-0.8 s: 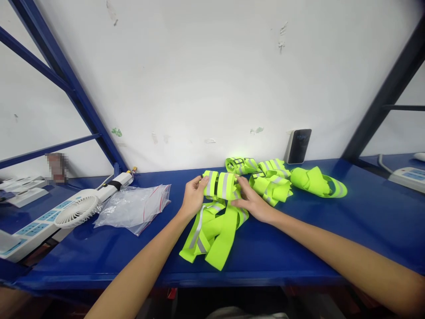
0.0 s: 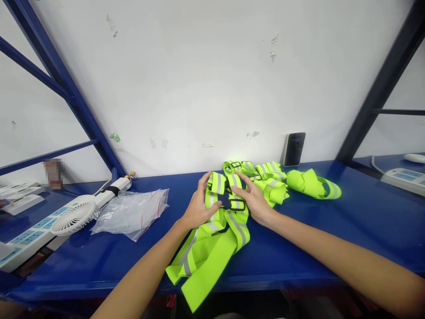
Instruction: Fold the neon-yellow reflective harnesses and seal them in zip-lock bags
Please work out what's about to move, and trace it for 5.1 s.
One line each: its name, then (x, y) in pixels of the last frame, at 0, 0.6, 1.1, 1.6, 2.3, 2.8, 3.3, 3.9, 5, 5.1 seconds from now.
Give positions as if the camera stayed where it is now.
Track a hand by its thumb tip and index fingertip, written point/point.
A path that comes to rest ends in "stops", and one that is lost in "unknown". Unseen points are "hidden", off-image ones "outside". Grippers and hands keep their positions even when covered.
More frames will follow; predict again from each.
neon-yellow reflective harness: (218, 222) (217, 229) (219, 229) (220, 232) (220, 238) (221, 239) (221, 237) stops
left hand: (220, 200)/(210, 172) (207, 181)/(202, 171) (206, 180)/(214, 184) (216, 199)/(217, 184) (214, 189)/(214, 186) (220, 193)/(223, 194) (221, 193)/(227, 191) (218, 190)/(221, 187) (217, 196)/(213, 182) (217, 197)/(216, 182)
right hand: (231, 186)/(232, 173) (227, 201)/(225, 181) (227, 195)/(225, 180) (231, 189)/(225, 181) (231, 189)/(225, 183) (231, 191)/(224, 183) (233, 191)/(223, 188) (232, 196)/(224, 188) (226, 192)/(236, 198) (226, 192)/(236, 196)

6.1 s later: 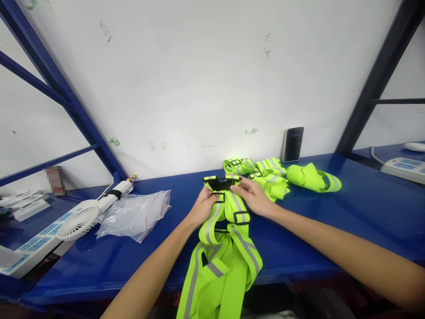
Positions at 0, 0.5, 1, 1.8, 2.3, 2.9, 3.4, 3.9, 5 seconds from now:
left hand: (222, 195)/(221, 181) (213, 182)/(218, 182) (217, 185)/(211, 173) (217, 188)/(214, 177) (218, 189)/(215, 186) (220, 191)/(222, 183) (223, 195)/(224, 183) (227, 195)/(223, 185) (229, 195)/(226, 186)
right hand: (230, 188)/(229, 187) (232, 189)/(224, 183) (230, 190)/(225, 185) (231, 197)/(225, 187) (236, 184)/(228, 185) (232, 192)/(230, 172) (233, 186)/(233, 170) (232, 188)/(227, 180) (232, 197)/(232, 181)

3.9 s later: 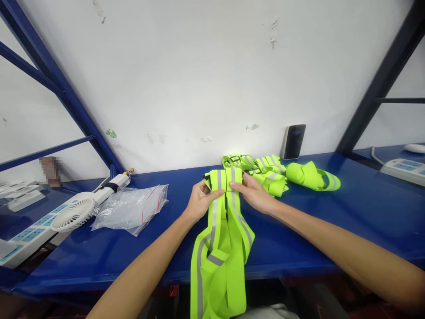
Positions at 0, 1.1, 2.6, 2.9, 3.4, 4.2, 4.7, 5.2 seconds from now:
neon-yellow reflective harness: (223, 227) (222, 229) (221, 229) (221, 231) (221, 229) (216, 213) (218, 210) (216, 210)
left hand: (224, 191)/(221, 182) (226, 191)/(224, 183) (229, 194)/(221, 177) (229, 196)/(219, 175) (225, 197)/(215, 172) (221, 191)/(216, 181) (220, 188)/(215, 178) (221, 189)/(215, 176)
right hand: (229, 184)/(225, 176) (229, 193)/(230, 177) (227, 191)/(223, 176) (227, 191)/(224, 181) (228, 195)/(222, 184) (227, 190)/(224, 177) (224, 192)/(220, 180) (224, 192)/(220, 181)

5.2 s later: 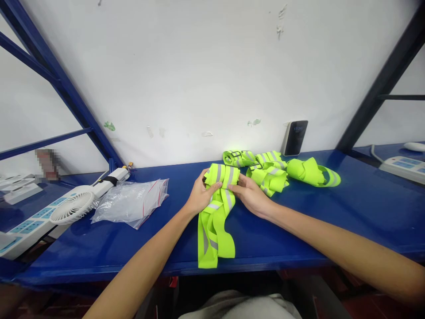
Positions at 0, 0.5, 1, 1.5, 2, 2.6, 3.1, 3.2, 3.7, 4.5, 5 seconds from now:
neon-yellow reflective harness: (218, 204) (222, 204) (221, 202) (223, 199) (223, 204) (223, 199) (222, 196) (222, 198) (223, 198) (224, 193) (225, 193)
left hand: (224, 184)/(218, 170) (227, 189)/(229, 182) (228, 189)/(226, 179) (229, 187)/(226, 179) (231, 193)/(230, 179) (227, 188)/(228, 176) (220, 179)/(222, 172) (219, 177)/(220, 173) (227, 191)/(217, 164) (218, 177)/(218, 167) (226, 184)/(221, 166)
right hand: (227, 186)/(223, 175) (230, 186)/(227, 173) (229, 183)/(230, 173) (231, 182)/(231, 170) (230, 184)/(231, 173) (232, 185)/(235, 169) (233, 182)/(229, 172) (234, 184)/(227, 174) (229, 182)/(226, 175) (231, 177)/(229, 171) (227, 184)/(230, 173)

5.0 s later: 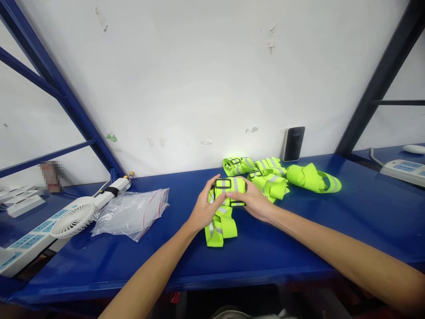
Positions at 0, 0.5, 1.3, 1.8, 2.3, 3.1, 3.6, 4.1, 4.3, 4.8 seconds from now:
neon-yellow reflective harness: (225, 202) (227, 203) (230, 205) (235, 194) (231, 194) (236, 190) (237, 191) (237, 193) (238, 189) (235, 192)
left hand: (225, 193)/(221, 175) (213, 184)/(223, 178) (227, 202)/(226, 190) (238, 202)/(235, 193) (236, 200)/(235, 192) (224, 187)/(233, 190) (235, 196)/(236, 198) (231, 201)/(233, 205) (229, 200)/(233, 198) (224, 191)/(224, 181)
right hand: (226, 193)/(229, 181) (232, 184)/(228, 180) (232, 183)/(231, 181) (235, 178)/(244, 171) (231, 195)/(227, 183) (237, 180)/(246, 171) (238, 177)/(246, 170) (239, 177)/(245, 170) (241, 175)/(248, 168) (240, 177)/(243, 168)

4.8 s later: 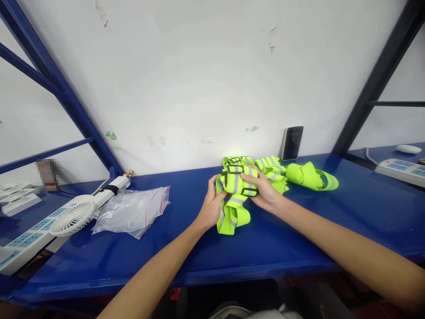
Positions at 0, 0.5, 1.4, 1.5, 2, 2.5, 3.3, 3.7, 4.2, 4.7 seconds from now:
left hand: (226, 189)/(225, 179) (230, 189)/(227, 188) (230, 194)/(228, 181) (231, 192)/(228, 178) (226, 187)/(226, 177) (229, 193)/(220, 176) (232, 209)/(242, 198) (232, 200)/(231, 205) (228, 192)/(225, 180) (228, 190)/(219, 172)
right hand: (242, 174)/(245, 166) (241, 175)/(241, 167) (238, 177)/(244, 171) (238, 177)/(244, 171) (231, 186)/(238, 176) (229, 188)/(236, 175) (237, 179)/(244, 167) (230, 192)/(235, 179) (236, 191)/(234, 178) (232, 182)/(233, 180)

